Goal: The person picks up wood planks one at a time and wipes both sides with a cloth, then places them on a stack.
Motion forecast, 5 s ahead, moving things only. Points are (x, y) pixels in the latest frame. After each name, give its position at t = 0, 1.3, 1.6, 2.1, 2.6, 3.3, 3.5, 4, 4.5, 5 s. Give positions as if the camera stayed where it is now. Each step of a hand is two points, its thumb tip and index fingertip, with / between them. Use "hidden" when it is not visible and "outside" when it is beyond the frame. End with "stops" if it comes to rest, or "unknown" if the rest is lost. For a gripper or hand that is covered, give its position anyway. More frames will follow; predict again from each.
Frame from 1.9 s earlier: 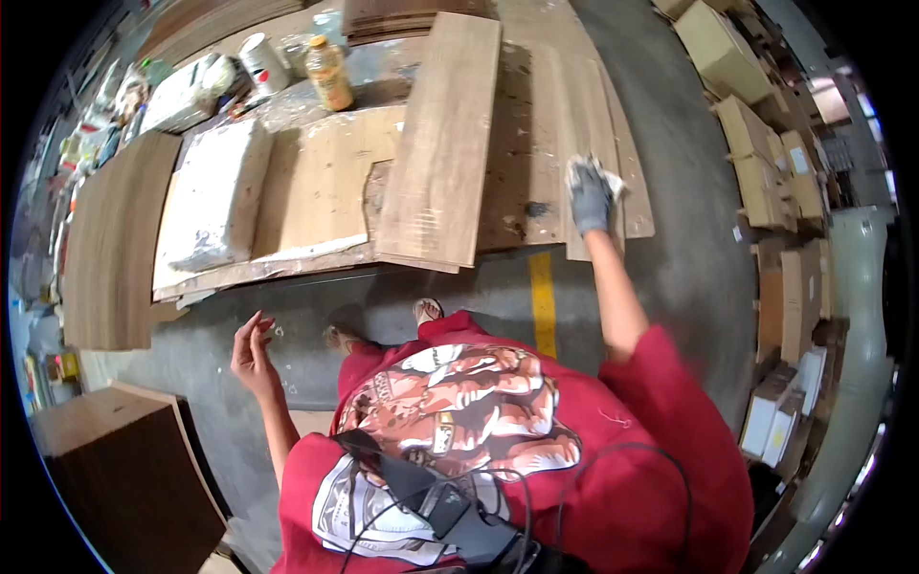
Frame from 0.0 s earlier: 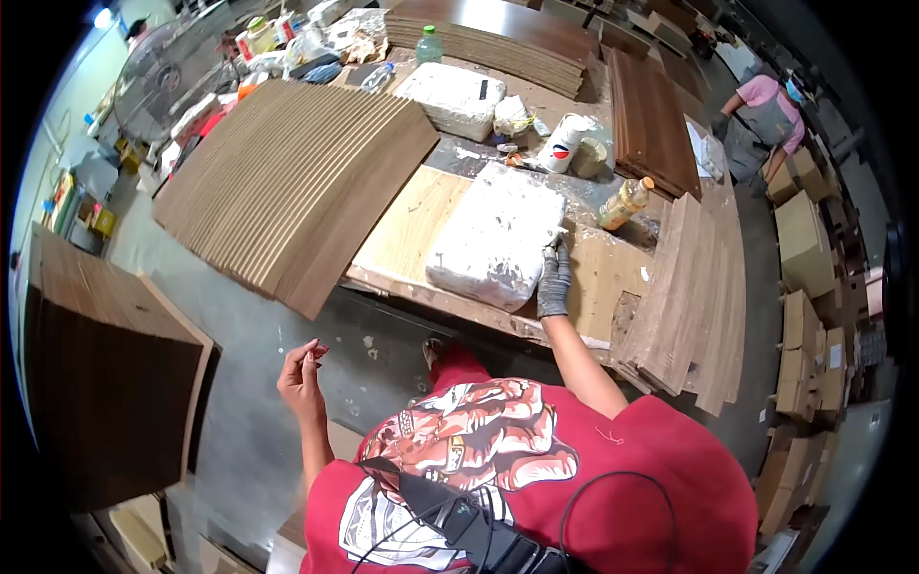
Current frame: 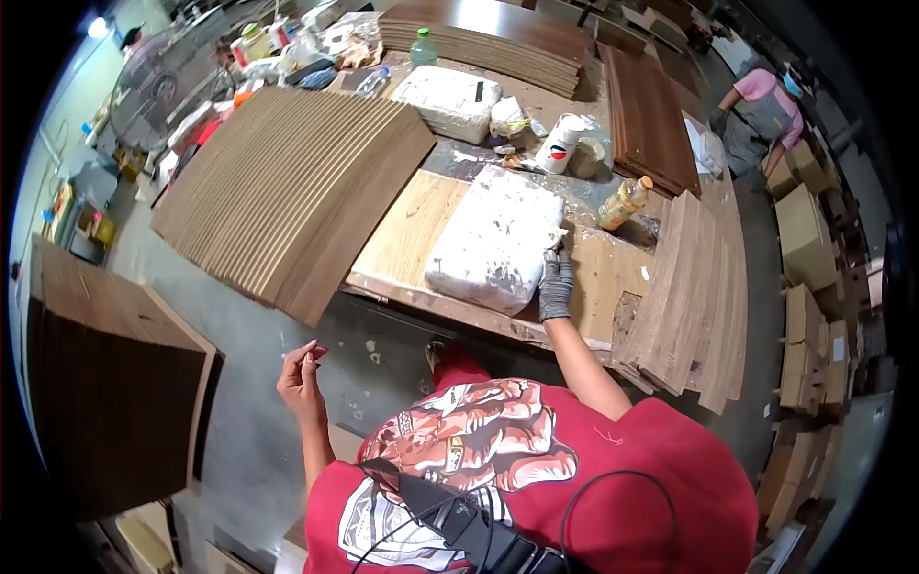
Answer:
stained white cloth: (554, 243) (641, 177) (646, 180) (644, 182) (665, 211) (683, 148) (646, 183) (619, 172) (626, 151) (325, 191)
yellowish plastic bottle with orange cap: (623, 204) (618, 208) (625, 210) (623, 211) (665, 160) (622, 147) (675, 149) (598, 200) (600, 194) (597, 191)
light brown wood plank: (355, 217) (362, 189) (366, 186) (364, 193) (368, 192) (372, 187) (374, 182) (373, 183) (361, 198) (358, 219)
left hand: (307, 356)/(313, 345) (317, 288)/(283, 255) (314, 291)/(296, 259) (308, 282)/(300, 266) (307, 281)/(300, 271) (308, 277)/(302, 267) (309, 279)/(303, 267) (309, 278)/(304, 268) (310, 301)/(304, 292) (320, 314)/(314, 299)
right hand: (550, 254)/(559, 242) (637, 180)/(646, 171) (641, 183)/(645, 171) (640, 189)/(650, 174) (697, 185)/(698, 178) (682, 154)/(685, 143) (681, 163)/(677, 153) (610, 175)/(609, 164) (623, 148)/(620, 138) (335, 193)/(330, 195)

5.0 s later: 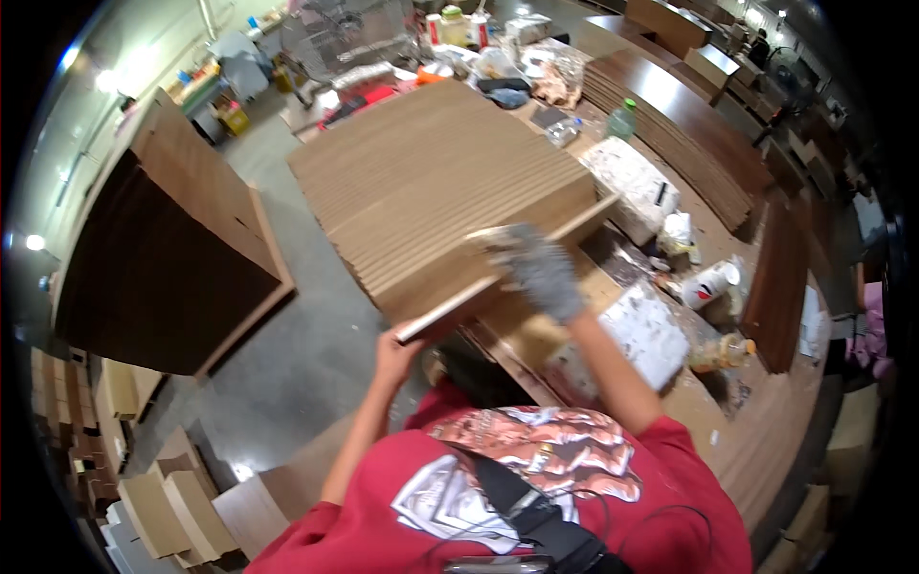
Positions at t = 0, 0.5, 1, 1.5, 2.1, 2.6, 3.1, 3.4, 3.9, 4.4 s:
stained white cloth: (492, 244) (530, 238) (589, 223) (600, 230) (545, 340) (531, 312) (622, 400) (674, 460) (716, 471) (729, 487)
light brown wood plank: (505, 277) (504, 272) (507, 272) (508, 291) (540, 291) (580, 290) (655, 369) (702, 441) (736, 477) (743, 470)
left hand: (422, 343)/(423, 324) (417, 351)/(422, 332) (428, 339)/(430, 323) (440, 371)/(449, 353) (446, 372)/(456, 352) (466, 382)/(474, 378) (459, 385)/(472, 367) (538, 391)/(547, 390) (674, 464)/(662, 468) (690, 460)/(684, 444)
right hand: (503, 253)/(495, 248) (514, 245)/(533, 239) (587, 220)/(592, 213) (605, 216)/(601, 212) (554, 339)/(546, 326) (529, 296)/(532, 296) (634, 387)/(630, 381) (686, 450)/(686, 447) (724, 462)/(722, 460) (739, 482)/(738, 479)

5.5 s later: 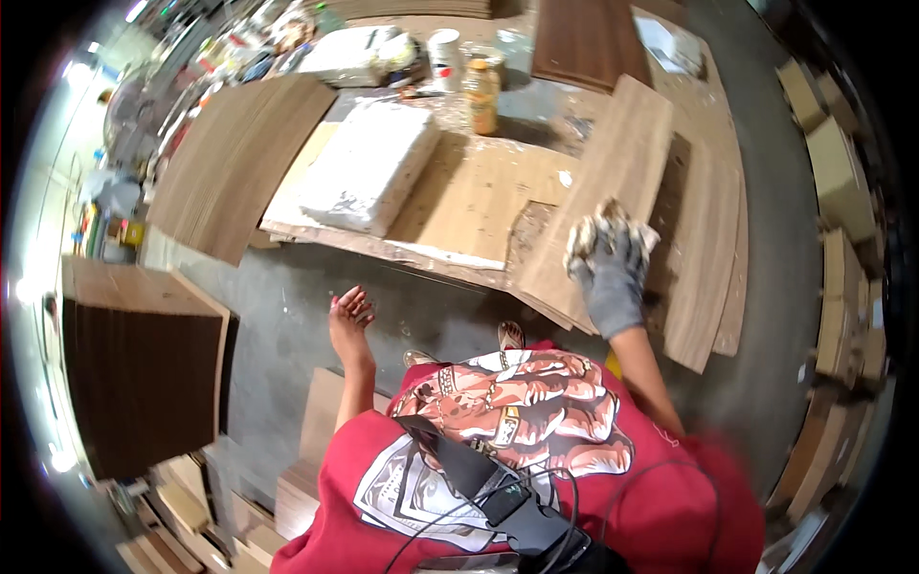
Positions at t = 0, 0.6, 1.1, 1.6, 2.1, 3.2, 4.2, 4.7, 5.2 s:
stained white cloth: (603, 234) (378, 262) (239, 318) (225, 199) (299, 101) (227, 248) (305, 157) (313, 144) (354, 127)
light brown wood plank: (258, 165) (258, 165) (258, 165) (258, 165) (258, 165) (258, 165) (256, 173) (291, 190) (317, 203)
left hand: (332, 301)/(354, 288) (253, 307)/(269, 297) (255, 327)/(261, 318) (212, 264)/(208, 260) (217, 251)/(194, 239) (197, 293)/(189, 283) (217, 246)/(206, 219) (261, 282)/(256, 258) (276, 289)/(270, 254)
right hand: (578, 265)/(602, 222) (386, 265)/(375, 246) (248, 320)/(244, 308) (227, 193)/(229, 188) (299, 91)/(298, 91) (230, 244)/(228, 237) (306, 151)/(309, 135) (305, 143)/(303, 138) (355, 131)/(360, 130)

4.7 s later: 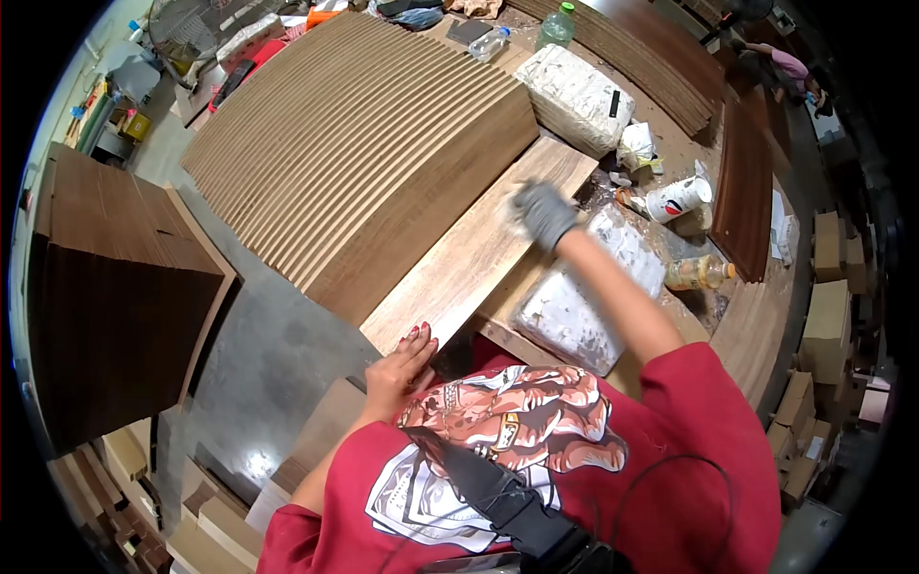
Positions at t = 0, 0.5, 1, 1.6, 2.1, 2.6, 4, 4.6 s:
stained white cloth: (520, 205) (546, 189) (517, 250) (514, 245) (570, 297) (762, 418) (765, 324) (381, 229)
light brown wood plank: (477, 251) (468, 251) (475, 246) (482, 238) (512, 220) (748, 354) hidden hidden
left hand: (427, 367)/(435, 343) (431, 368)/(440, 332) (422, 345)/(419, 306) (430, 361)/(432, 307) (371, 404)/(364, 356) (439, 376)/(457, 349) (352, 407)/(371, 389) (266, 399)/(284, 382)
right hand: (511, 198)/(504, 183) (550, 198)/(550, 195) (517, 251)/(514, 235) (491, 245)/(505, 234) (555, 303)/(576, 280) (754, 420)/(765, 408) (764, 333)/(768, 323) (390, 230)/(383, 229)

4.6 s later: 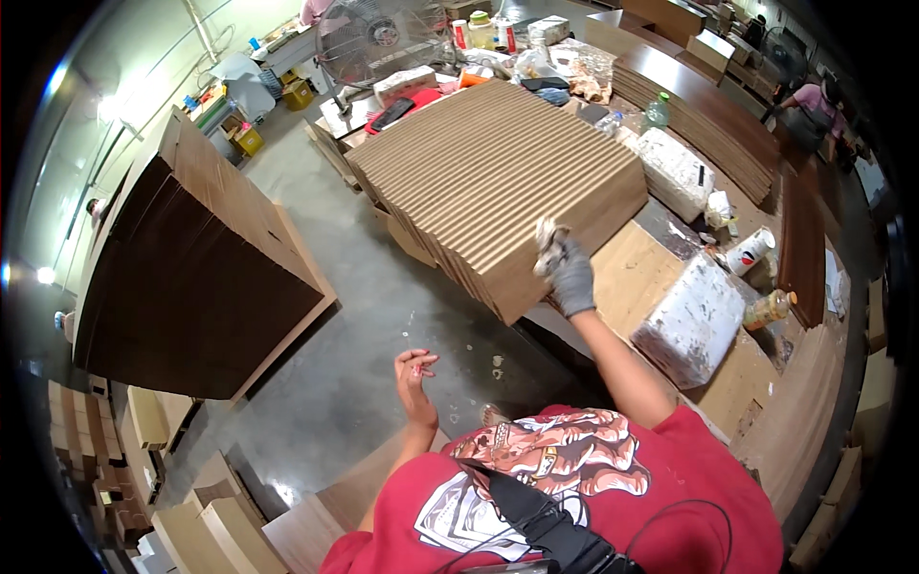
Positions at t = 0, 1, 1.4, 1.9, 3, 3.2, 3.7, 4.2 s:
stained white cloth: (549, 244) (590, 222) (639, 193) (598, 201) (571, 228) (575, 229) (611, 247) (617, 239)
light brown wood plank: (570, 241) (570, 241) (570, 241) (570, 241) (570, 241) (570, 241) (600, 257) (597, 251)
left hand: (413, 367)/(432, 358) (498, 296)/(496, 269) (488, 287)/(494, 271) (478, 285)/(488, 272) (463, 272)/(470, 263) (432, 242)/(444, 239) (406, 196)/(420, 202) (415, 204)/(424, 205)
right hand: (556, 245)/(550, 244) (590, 226)/(592, 218) (639, 186)/(641, 181) (601, 206)/(606, 204) (563, 234)/(578, 222) (567, 237)/(584, 221) (594, 238)/(617, 240) (600, 240)/(614, 240)

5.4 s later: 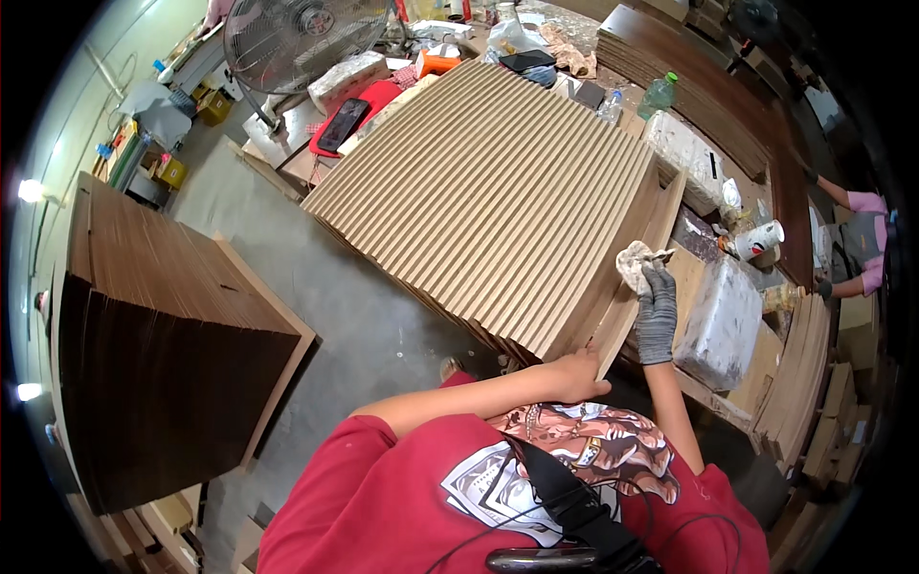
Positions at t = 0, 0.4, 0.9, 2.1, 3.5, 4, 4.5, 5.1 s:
stained white cloth: (638, 265) (601, 343) (635, 291) (696, 248) (688, 244) (684, 239) (689, 245) (672, 230)
light brown wood plank: (639, 284) (646, 272) (643, 275) (664, 306) (659, 295) (654, 294) (656, 300) (645, 288)
left hand: (604, 386)/(587, 347) (596, 390)/(596, 372) (600, 393)/(591, 353) (334, 175)/(332, 170) (396, 151)/(376, 124) unknown
right hand: (644, 288)/(646, 266) (605, 363)/(613, 345) (645, 314)/(648, 299) (696, 258)/(705, 244) (692, 252)/(697, 241) (687, 247)/(693, 236) (689, 253)/(697, 243) (670, 236)/(680, 222)

